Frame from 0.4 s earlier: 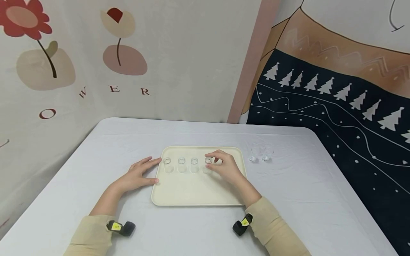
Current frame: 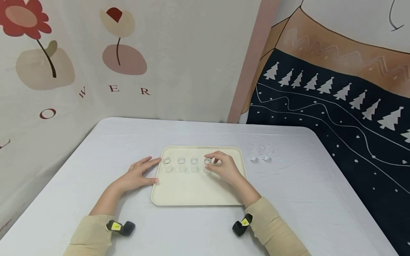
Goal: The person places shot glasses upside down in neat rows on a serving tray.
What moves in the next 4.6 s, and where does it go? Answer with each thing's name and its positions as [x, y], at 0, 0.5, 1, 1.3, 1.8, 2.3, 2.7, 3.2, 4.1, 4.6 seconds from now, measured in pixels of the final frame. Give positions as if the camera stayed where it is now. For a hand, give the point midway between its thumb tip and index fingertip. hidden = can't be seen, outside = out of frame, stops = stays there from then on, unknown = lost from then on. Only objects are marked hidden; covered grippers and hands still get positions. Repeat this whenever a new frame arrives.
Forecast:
right hand: [200, 162] [213, 158] [234, 154] [247, 150] [263, 147] [264, 149] [263, 154] [262, 156] [263, 153] [258, 151]

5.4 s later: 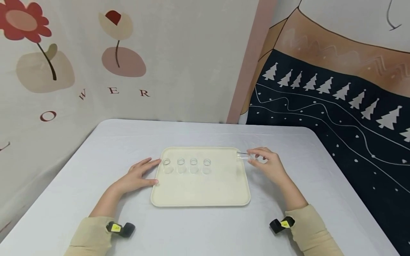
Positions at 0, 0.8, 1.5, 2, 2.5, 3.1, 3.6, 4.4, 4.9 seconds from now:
clear shot glass: [245, 156] [224, 162] [222, 167] stops
right hand: [242, 155] [217, 158] [213, 163] [218, 160] [238, 149] [250, 148] [251, 152] [248, 159] [249, 160]

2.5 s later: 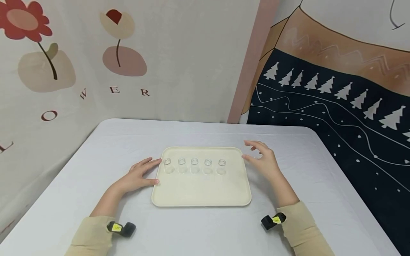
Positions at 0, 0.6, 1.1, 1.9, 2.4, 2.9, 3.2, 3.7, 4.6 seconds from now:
right hand: [238, 149] [251, 148] [252, 152] [248, 159] [250, 160] [251, 154] [251, 152] [247, 151] unknown

